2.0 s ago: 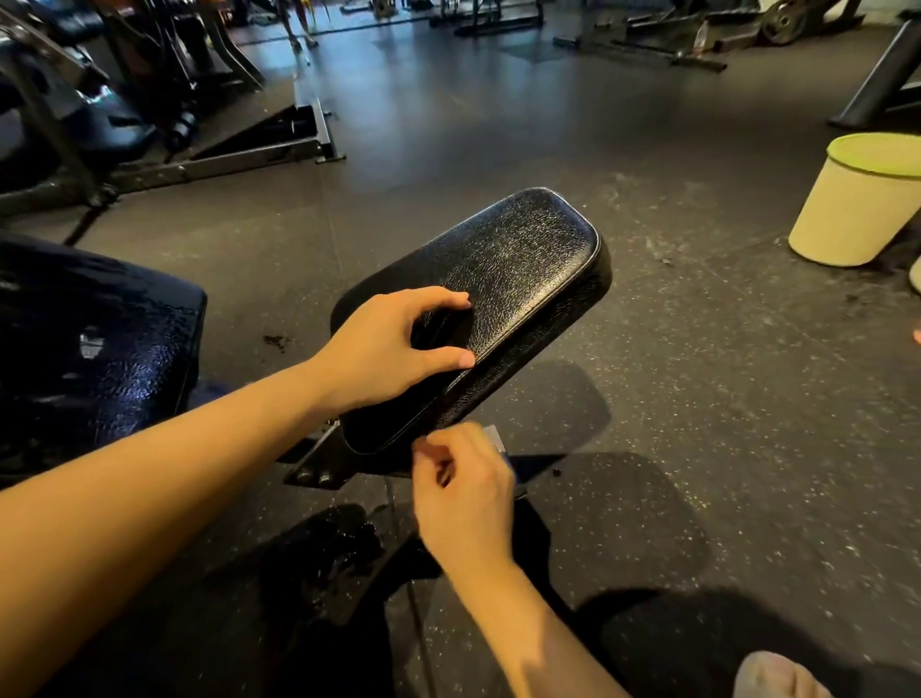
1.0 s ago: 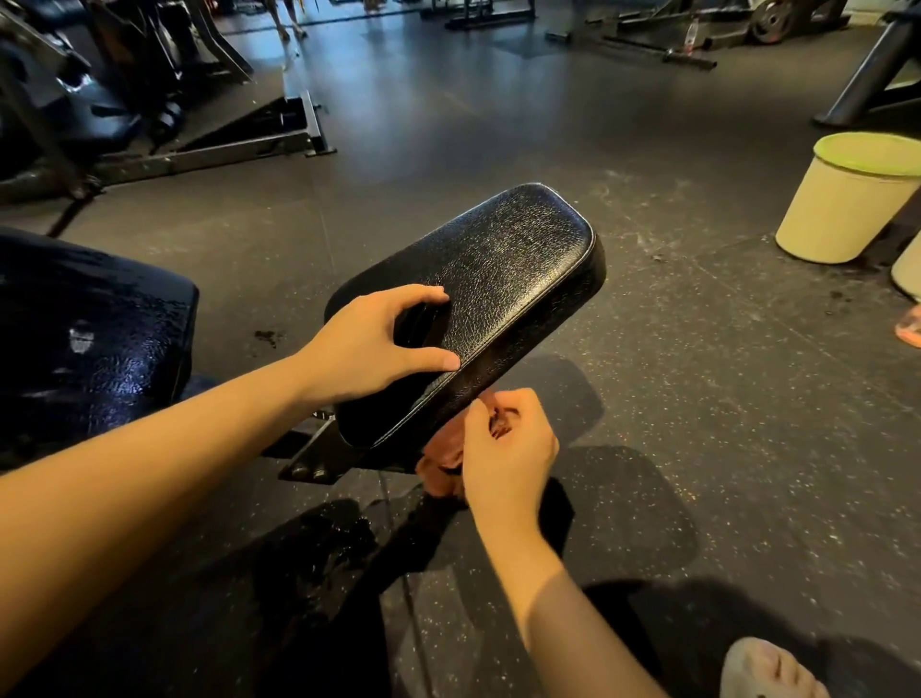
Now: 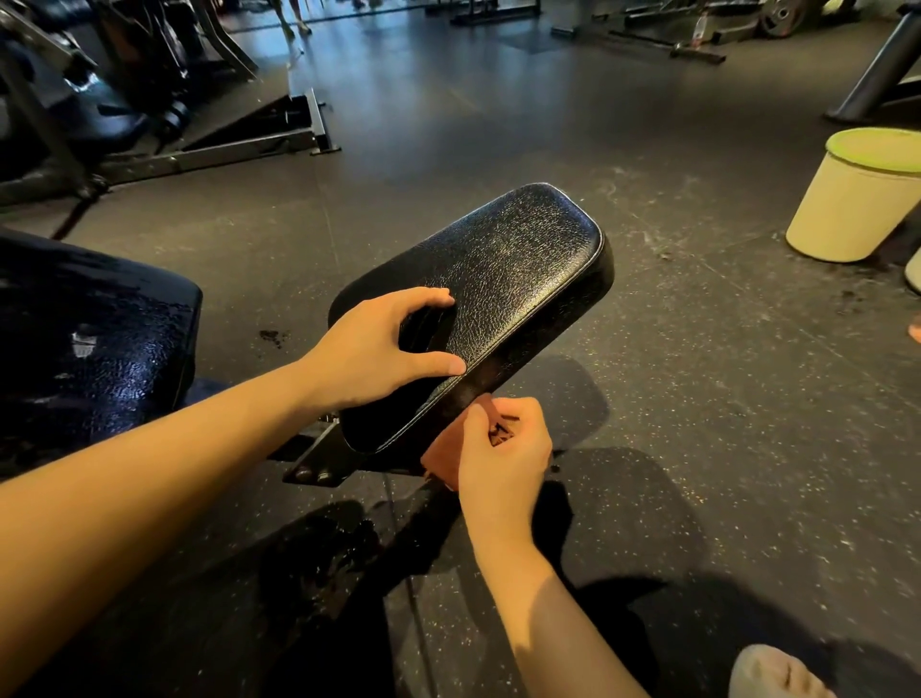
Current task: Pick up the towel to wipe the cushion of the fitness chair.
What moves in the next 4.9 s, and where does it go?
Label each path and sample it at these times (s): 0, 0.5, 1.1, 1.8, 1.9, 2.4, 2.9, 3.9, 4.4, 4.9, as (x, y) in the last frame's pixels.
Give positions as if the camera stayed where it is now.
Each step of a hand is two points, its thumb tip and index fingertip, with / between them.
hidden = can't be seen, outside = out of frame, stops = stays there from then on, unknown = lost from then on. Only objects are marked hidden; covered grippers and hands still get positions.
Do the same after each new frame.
reddish-brown towel: (452, 443) (454, 444) (481, 414) (506, 377) (501, 381) (535, 363) (479, 412) (454, 433) (441, 444) (437, 451)
right hand: (476, 403)/(481, 407) (479, 398)/(485, 402) (513, 372)/(515, 372) (549, 333)/(547, 332) (551, 333)/(549, 331) (583, 321)/(584, 319) (514, 371)/(512, 371) (415, 455)/(416, 448) (471, 391)/(472, 395) (462, 405)/(463, 406)

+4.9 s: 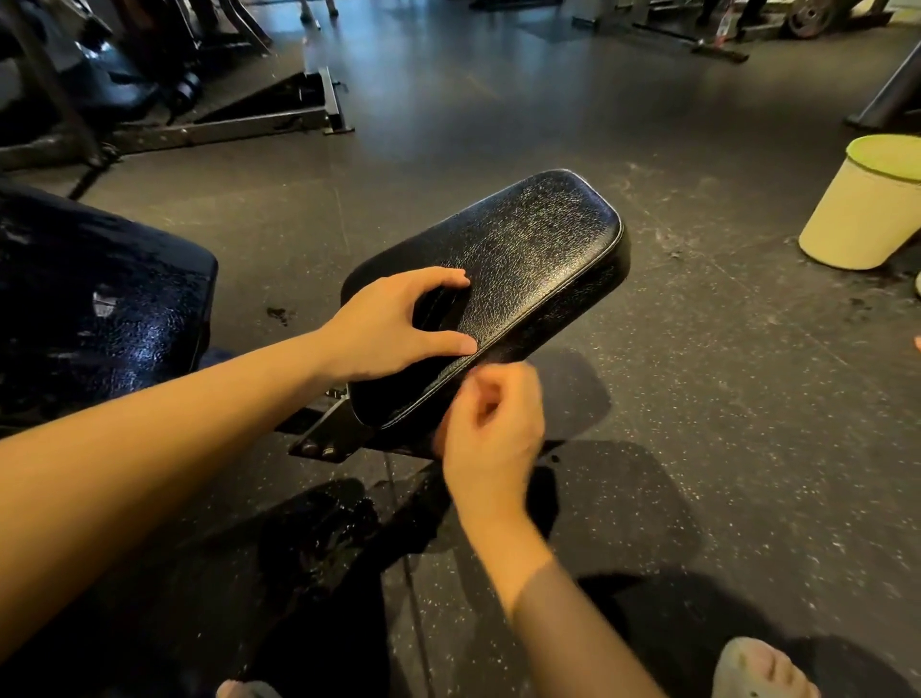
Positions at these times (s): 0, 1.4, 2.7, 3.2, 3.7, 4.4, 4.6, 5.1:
reddish-brown towel: (446, 429) (513, 346) (499, 363) (555, 340) (668, 287) (623, 205) (640, 231) (621, 208)
left hand: (479, 345)/(469, 280) (470, 343)/(470, 279) (463, 343)/(470, 276) (500, 322)/(497, 255) (584, 283)/(556, 220) (646, 242)/(579, 213) (650, 236)/(576, 209) (646, 231)/(576, 202)
right hand: (473, 385)/(474, 386) (511, 361)/(526, 359) (526, 351)/(541, 371) (586, 333)/(601, 336) (685, 260)/(674, 236) (610, 173)/(601, 167) (621, 211)/(614, 208) (620, 203)/(610, 201)

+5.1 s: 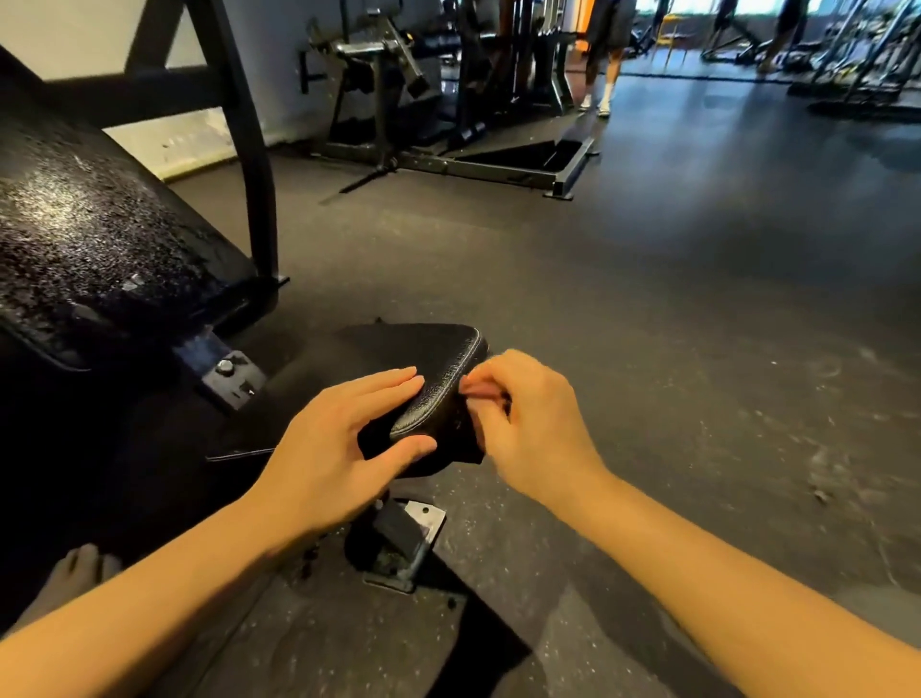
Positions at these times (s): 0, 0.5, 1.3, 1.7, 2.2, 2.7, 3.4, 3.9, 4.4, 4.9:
reddish-brown towel: (479, 400) (473, 444) (504, 363) (453, 487) (487, 414) (478, 449) (515, 385) (472, 399) (458, 420) (408, 459)
left hand: (430, 439)/(422, 371) (438, 439)/(432, 366) (430, 443)/(432, 371) (426, 454)/(433, 375) (412, 447)/(429, 371) (410, 445)/(429, 370) (411, 445)/(430, 372) (389, 424)/(424, 374) (380, 426)/(423, 378) (369, 426)/(420, 376)
right hand: (483, 394)/(466, 388) (470, 423)/(457, 418) (502, 340)/(487, 331) (451, 441)/(432, 439) (500, 378)/(493, 378) (488, 388)/(480, 394) (532, 343)/(527, 347) (469, 415)/(456, 402) (462, 427)/(459, 430) (392, 461)/(398, 458)

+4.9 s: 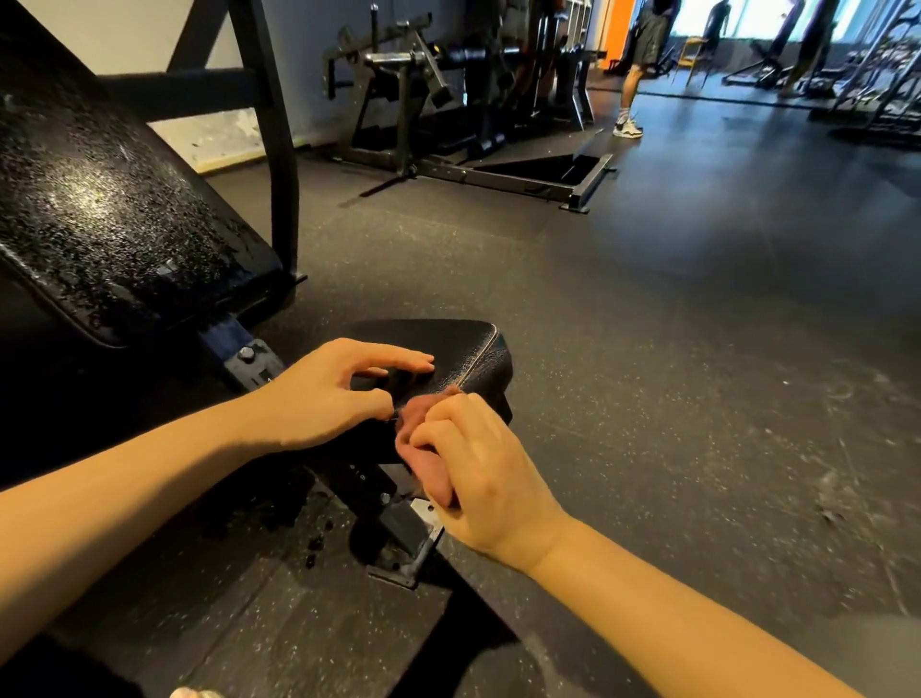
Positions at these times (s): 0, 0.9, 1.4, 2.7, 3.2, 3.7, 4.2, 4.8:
reddish-brown towel: (424, 442) (445, 389) (468, 427) (417, 466) (432, 470) (384, 488) (414, 456) (456, 456)
left hand: (388, 409)/(438, 366) (379, 424)/(435, 372) (378, 425)/(429, 370) (374, 410)/(383, 385) (362, 402)/(382, 386) (371, 399)/(380, 390) stops
right hand: (410, 443)/(415, 440) (463, 385)/(451, 380) (486, 416)/(470, 413) (429, 449)/(437, 447) (471, 417)/(477, 452) (379, 473)/(379, 473) (419, 419)/(430, 443) (464, 403)/(470, 423)

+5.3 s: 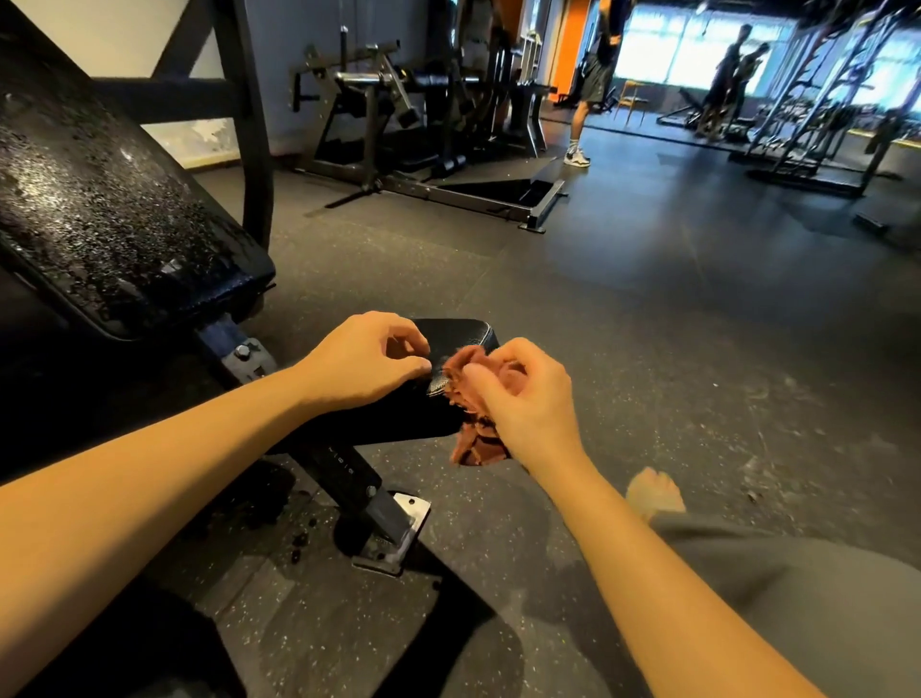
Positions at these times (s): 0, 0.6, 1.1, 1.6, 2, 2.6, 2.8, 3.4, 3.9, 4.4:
reddish-brown towel: (478, 400) (521, 323) (490, 318) (500, 344) (431, 341) (429, 348) (491, 343) (484, 344) (474, 349) (419, 339)
left hand: (431, 359)/(430, 353) (491, 326)/(462, 325) (508, 328)/(463, 317) (504, 327)/(461, 326) (480, 333)/(449, 333) (483, 328)/(450, 330) stops
right hand: (469, 369)/(482, 380) (509, 315)/(514, 307) (476, 310)/(470, 301) (490, 328)/(487, 317) (423, 326)/(419, 322) (420, 331)/(415, 328) (479, 336)/(478, 328) (468, 329)/(466, 324) (456, 333)/(457, 329) (411, 325)/(410, 325)

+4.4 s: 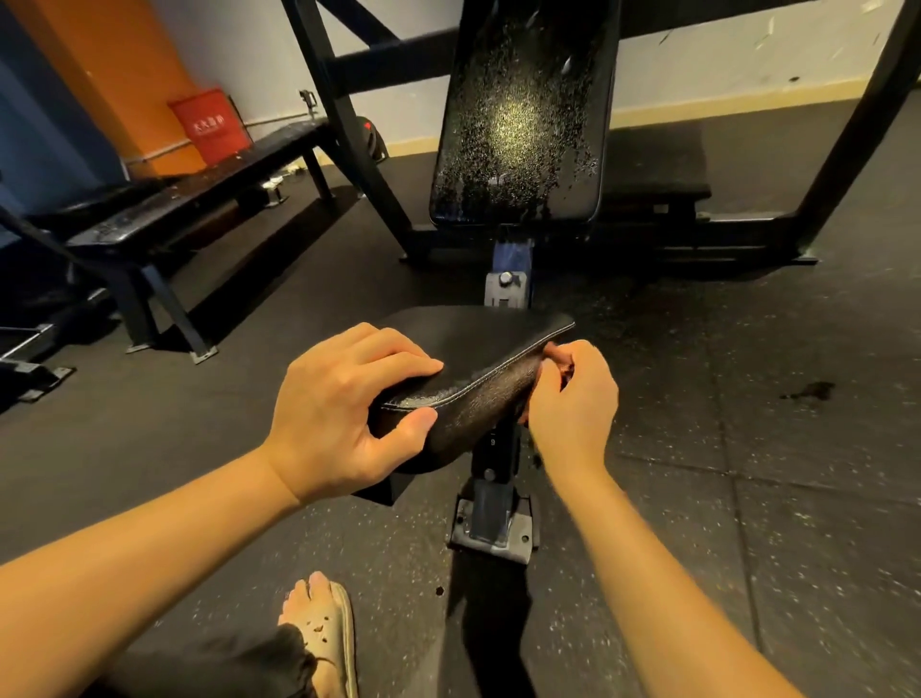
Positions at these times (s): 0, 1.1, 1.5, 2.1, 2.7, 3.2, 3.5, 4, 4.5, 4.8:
reddish-brown towel: (538, 381) (545, 391) (544, 376) (557, 360) (560, 364) (556, 369) (480, 449) (485, 434) (518, 415) (512, 405)
right hand: (552, 359)/(541, 356) (563, 371)/(554, 375) (559, 354)/(547, 348) (570, 348)/(558, 345) (565, 355)/(555, 352) (559, 367)/(549, 371) (504, 399)/(492, 404) (480, 412)/(473, 420) (502, 392)/(494, 398) (501, 381)/(492, 386)

